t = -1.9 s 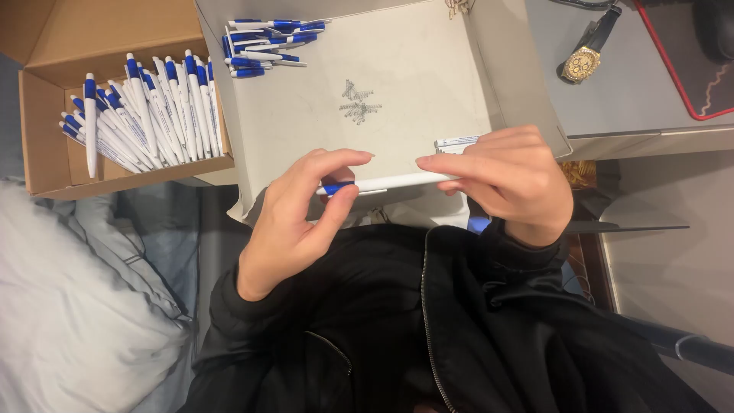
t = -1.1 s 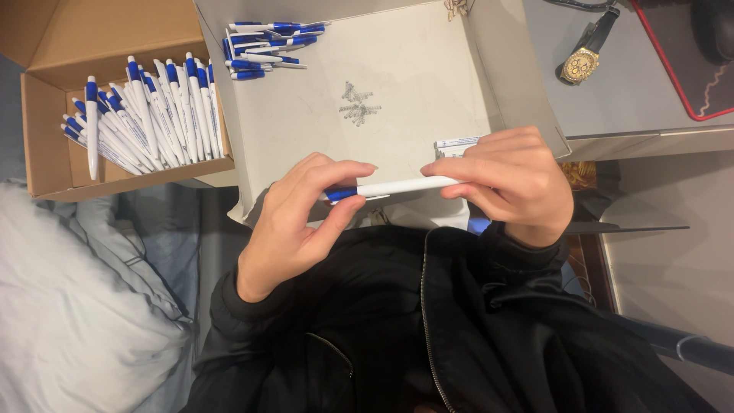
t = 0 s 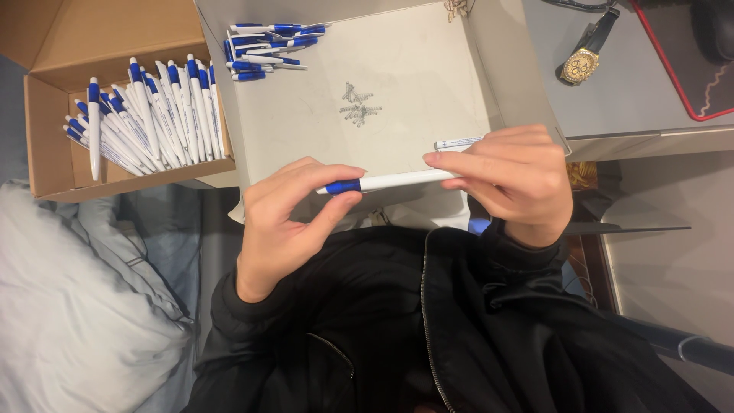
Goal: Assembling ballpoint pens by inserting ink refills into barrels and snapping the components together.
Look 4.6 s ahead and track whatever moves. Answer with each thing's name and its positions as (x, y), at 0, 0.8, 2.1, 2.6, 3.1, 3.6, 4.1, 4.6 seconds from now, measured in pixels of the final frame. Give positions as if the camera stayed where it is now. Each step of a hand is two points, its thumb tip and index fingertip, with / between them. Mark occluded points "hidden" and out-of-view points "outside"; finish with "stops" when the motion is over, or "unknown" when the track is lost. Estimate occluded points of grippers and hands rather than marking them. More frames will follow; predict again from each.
white pen with blue top: (396, 180) (385, 177) (300, 162) (68, 161) (58, 97) (93, 119) (90, 111) hidden
left hand: (359, 190)/(358, 176) (351, 183)/(338, 163) (245, 153)/(224, 130) outside/(47, 157) (70, 125)/(71, 83) (108, 114)/(109, 99) (117, 102)/(113, 93) (123, 106)/(111, 91)
right hand: (442, 179)/(431, 159) (437, 180)/(421, 161) (419, 182)/(404, 162) (461, 133)/(456, 152) (451, 130)/(449, 145) stops

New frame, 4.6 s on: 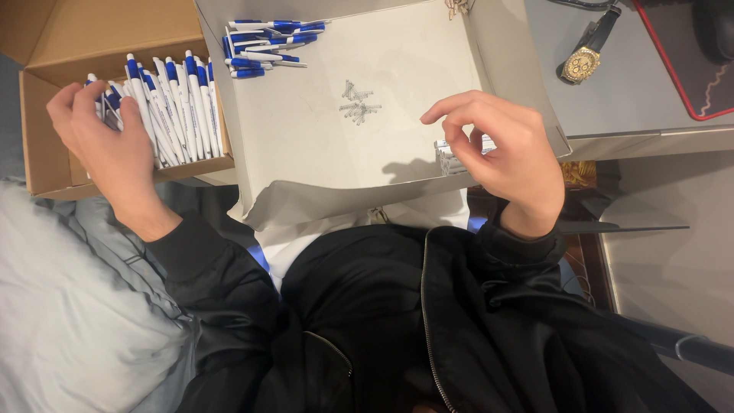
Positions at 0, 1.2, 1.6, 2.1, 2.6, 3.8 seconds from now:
left hand: (121, 101)/(108, 86) (217, 101)/(225, 89) (238, 111)/(241, 103) (245, 138)/(238, 123) (247, 143)/(264, 123) (291, 133)/(319, 132)
right hand: (459, 125)/(455, 143) (463, 131)/(444, 152) (462, 132)/(442, 152) (460, 133)/(436, 149) (449, 144)/(436, 148) (458, 135)/(468, 129)

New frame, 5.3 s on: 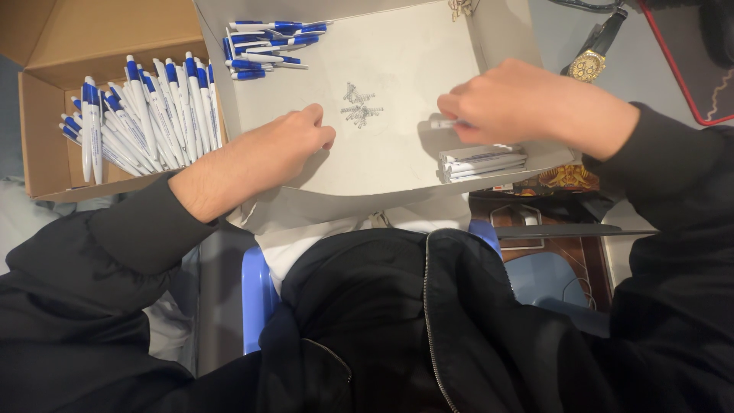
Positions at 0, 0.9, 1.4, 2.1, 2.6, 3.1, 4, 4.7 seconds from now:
white pen barrel: (456, 123) (431, 101) (384, 92) (387, 96) (398, 89) (430, 98) (452, 164) (458, 167)
thin ink refill: hidden hidden hidden (326, 181) (338, 147) (350, 148) (378, 150) (382, 152)
left hand: (286, 141)/(316, 152) (310, 184)/(299, 194) (301, 181)/(304, 200) (314, 174)/(298, 182) (327, 146)/(311, 152) (345, 130)/(334, 128) (375, 146)/(362, 147) (379, 150)/(366, 149)
right hand: (461, 124)/(474, 115) (438, 104)/(433, 97) (399, 80)/(385, 84) (395, 94)/(388, 85) (408, 87)/(394, 75) (431, 103)/(428, 95) (442, 138)/(434, 148) (444, 143)/(439, 154)

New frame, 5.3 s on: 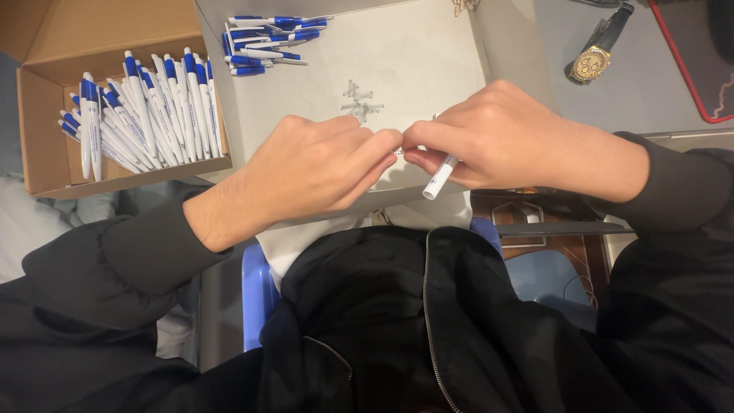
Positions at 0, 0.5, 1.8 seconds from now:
white pen barrel: (446, 169) (428, 137) (422, 147)
left hand: (390, 150)/(375, 145) (365, 143)/(354, 146) (375, 150)/(366, 150)
right hand: (413, 151)/(424, 148) (429, 144)/(421, 132) (419, 159)/(424, 143)

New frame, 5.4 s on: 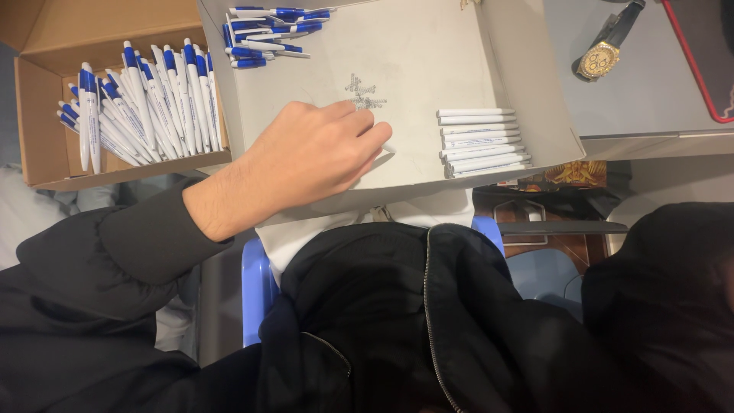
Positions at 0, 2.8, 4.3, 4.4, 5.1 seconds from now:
thin ink refill: hidden hidden (484, 49) (490, 58) (416, 142)
left hand: (380, 146)/(355, 144) (358, 146)/(377, 152) (371, 142)/(376, 149) (381, 145)/(374, 146) (383, 148)/(365, 147)

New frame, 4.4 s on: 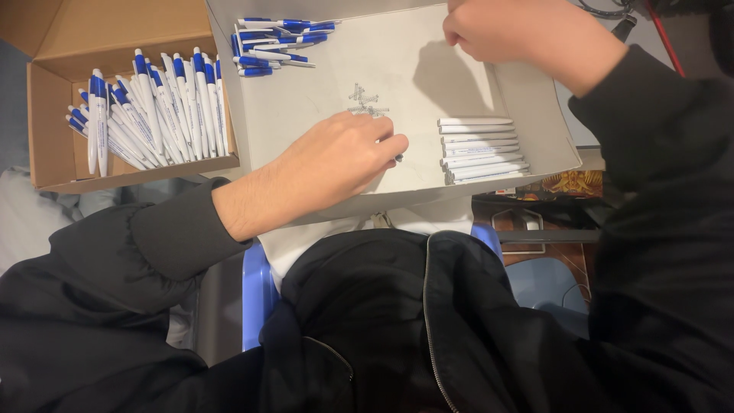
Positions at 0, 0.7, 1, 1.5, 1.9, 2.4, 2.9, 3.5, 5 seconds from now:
thin ink refill: (491, 71) (420, 152) (423, 159) (425, 168) (425, 167) (426, 169) (425, 170) (425, 166) hidden
left hand: (385, 155)/(378, 155) (387, 157)/(370, 156) (390, 162)/(371, 158) (389, 158)/(365, 162) (389, 158)/(363, 161) (390, 157)/(363, 162) (397, 159)/(361, 165) (387, 156)/(363, 163) (276, 53)/(280, 59)
right hand: (467, 34)/(458, 42) (404, 134)/(410, 130) (411, 144)/(406, 147) (407, 145)/(400, 151) (424, 129)/(403, 147) (398, 149)/(410, 147) (390, 156)/(405, 149) (400, 149)/(401, 147) (398, 154)/(379, 146)

